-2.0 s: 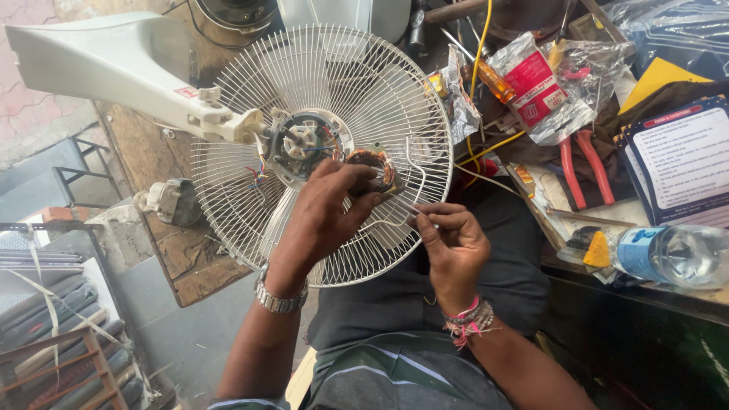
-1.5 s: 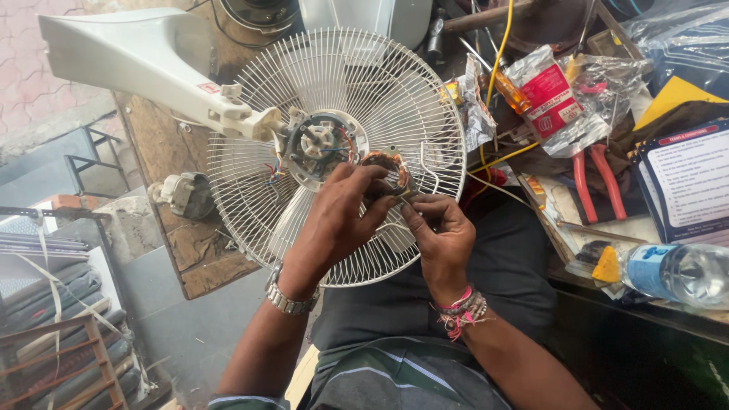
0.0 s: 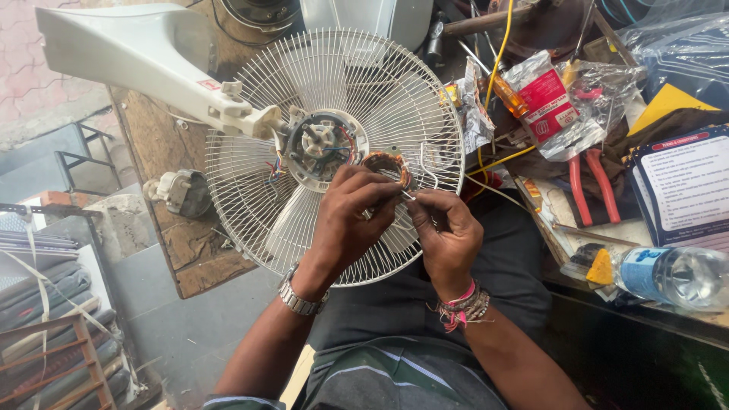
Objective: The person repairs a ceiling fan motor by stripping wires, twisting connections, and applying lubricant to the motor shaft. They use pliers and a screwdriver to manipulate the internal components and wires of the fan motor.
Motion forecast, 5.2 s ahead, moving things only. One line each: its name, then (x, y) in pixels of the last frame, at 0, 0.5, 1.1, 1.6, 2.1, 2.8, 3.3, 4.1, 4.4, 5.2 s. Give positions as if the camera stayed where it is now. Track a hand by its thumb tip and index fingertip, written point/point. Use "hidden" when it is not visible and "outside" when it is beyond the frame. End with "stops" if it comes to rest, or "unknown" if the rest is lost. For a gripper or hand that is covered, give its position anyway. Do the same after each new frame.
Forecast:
left hand: (396, 203)/(398, 187) (395, 203)/(399, 188) (394, 206)/(403, 187) (394, 206)/(403, 188) (397, 204)/(400, 189) (397, 203)/(393, 177) (395, 202)/(391, 176) (396, 203)/(397, 187) (395, 201)/(394, 184) (383, 202)/(371, 153)
right hand: (410, 207)/(419, 199) (411, 209)/(420, 202) (411, 210)/(420, 201) (408, 207)/(418, 199) (405, 202)/(413, 194) (422, 196)/(423, 182) (411, 205)/(412, 192) (408, 206)/(413, 182) (401, 202)/(406, 192) (390, 184)/(385, 182)

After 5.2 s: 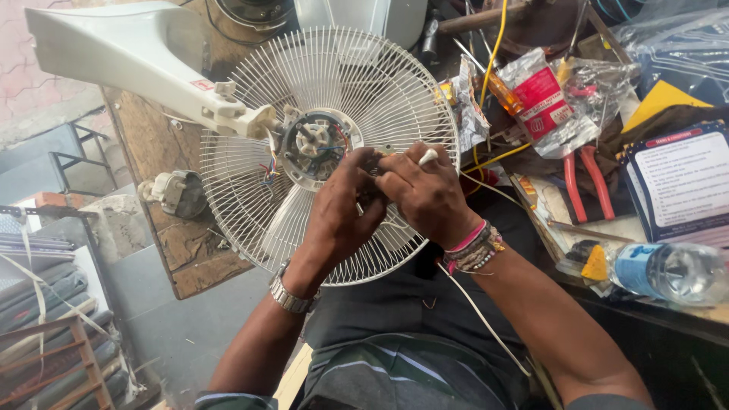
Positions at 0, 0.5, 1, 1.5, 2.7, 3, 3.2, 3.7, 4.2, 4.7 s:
copper-wound motor stator: (374, 173) (384, 173) (390, 173) (379, 172) (383, 176) stops
left hand: (380, 200)/(368, 152) (390, 197)/(384, 156) (390, 195)/(384, 160) (360, 194)/(358, 169) (388, 216)/(387, 204) (391, 210)/(386, 205) (396, 215)/(389, 209) (391, 220)/(387, 212) (379, 189)/(386, 182) (381, 187)/(379, 188)
right hand: (387, 182)/(382, 180) (490, 191)/(499, 179) (617, 158)/(624, 151) (606, 152)/(607, 147) (414, 261)/(414, 262) (419, 246)/(418, 243) (410, 228)/(409, 222) (396, 205)/(401, 202) stops

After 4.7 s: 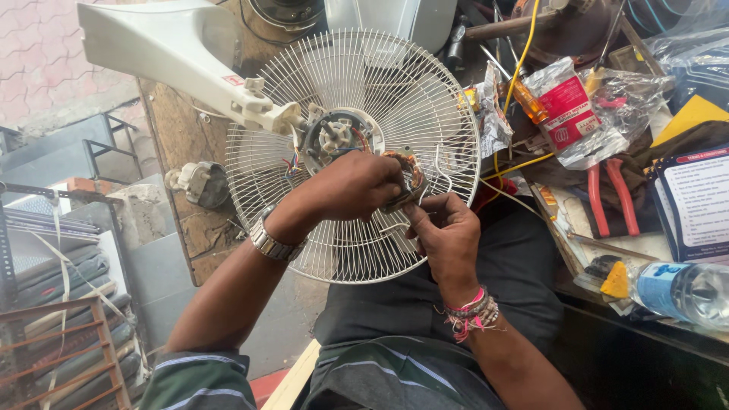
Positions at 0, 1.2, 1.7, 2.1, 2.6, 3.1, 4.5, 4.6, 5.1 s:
left hand: (398, 190)/(395, 190) (404, 221)/(386, 202) (394, 211)/(384, 210) (396, 218)/(388, 219) (405, 251)/(398, 247) (399, 244)/(394, 237) (404, 222)/(403, 233) (404, 221)/(403, 232) (393, 218)/(394, 226)
right hand: (408, 207)/(417, 210) (411, 212)/(419, 212) (409, 210)/(417, 211) (409, 211)/(415, 211) (409, 213)/(416, 210) (424, 225)/(426, 224) (428, 257)/(414, 252) (428, 255)/(413, 256) (413, 256)/(409, 261)

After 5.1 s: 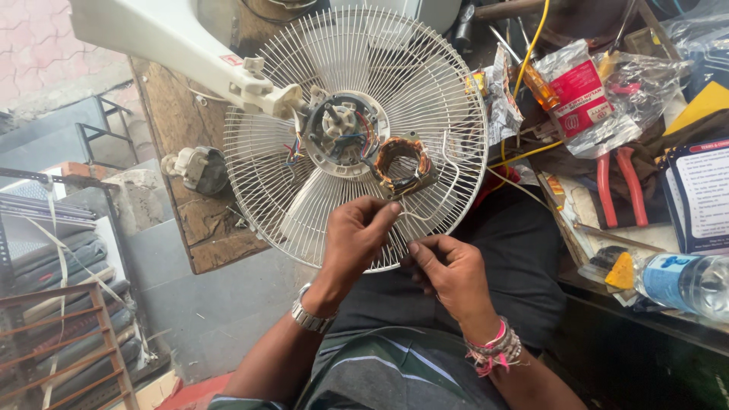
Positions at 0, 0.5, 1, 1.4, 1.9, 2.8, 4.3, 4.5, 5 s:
left hand: (395, 206)/(395, 215) (389, 166)/(387, 161) (411, 174)/(409, 171) (400, 177)/(400, 169) (399, 173)/(404, 152) (405, 196)/(386, 186) (417, 206)/(399, 199) (416, 207)/(399, 201) (418, 212)/(400, 204)
right hand: (414, 245)/(410, 251) (407, 223)/(398, 227) (407, 218)/(399, 225) (395, 221)/(403, 220) (418, 199)/(422, 197) (407, 199)/(410, 188) (421, 211)/(422, 199) stops

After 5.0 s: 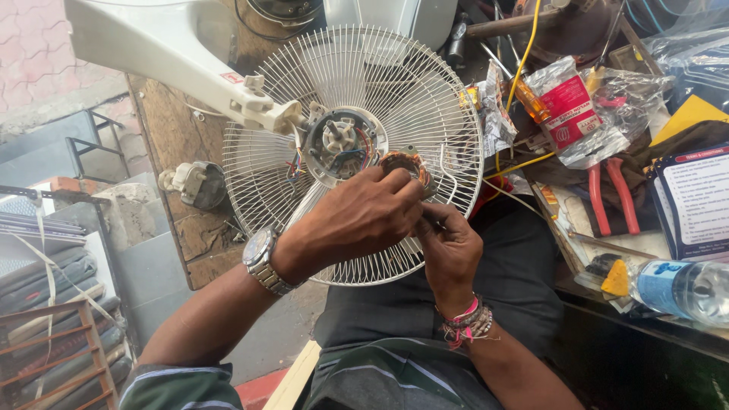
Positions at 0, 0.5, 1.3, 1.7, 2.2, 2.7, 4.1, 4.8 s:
left hand: (413, 220)/(395, 212) (411, 221)/(397, 212) (397, 221)/(406, 207) (398, 208)/(401, 197) (397, 203)/(398, 194) (394, 202)/(393, 194) (393, 205)/(392, 195) (406, 205)/(394, 185)
right hand: (416, 219)/(417, 207) (412, 218)/(416, 211) (410, 216)/(412, 218) (412, 214)/(410, 214) (412, 216)/(402, 206) (398, 207)/(403, 200) (428, 218)/(439, 207) (582, 215)/(604, 201)

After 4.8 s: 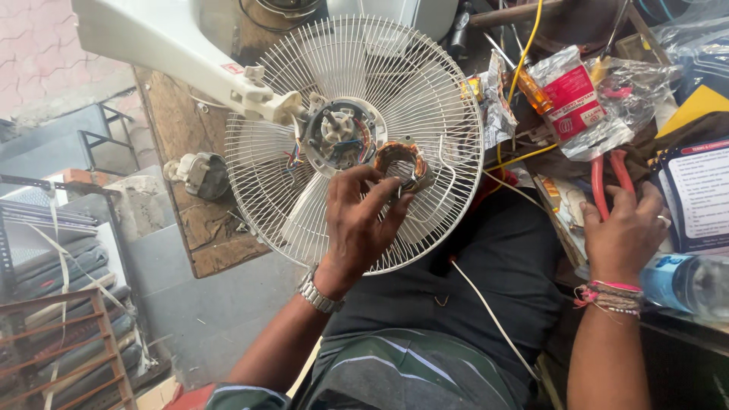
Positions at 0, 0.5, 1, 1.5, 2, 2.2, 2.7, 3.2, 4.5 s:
red-handled pliers: (609, 169) (625, 181) (663, 224) (475, 203) (452, 197) (454, 198) (483, 190) (475, 209) (441, 207)
left hand: (406, 199)/(395, 179) (395, 191)/(390, 184) (411, 189)/(403, 172) (409, 173)/(409, 163) (413, 182)/(408, 164) (410, 195)/(397, 173) (396, 203)/(390, 184) (391, 185)/(390, 176) (394, 191)/(391, 181)
right hand: (587, 211)/(611, 197) (641, 215)/(637, 224) (595, 235)/(608, 234) (494, 234)/(488, 203) (464, 218)/(465, 195) (451, 215)/(464, 196) (488, 219)/(491, 189) (490, 240)/(487, 209) (450, 224)/(456, 207)

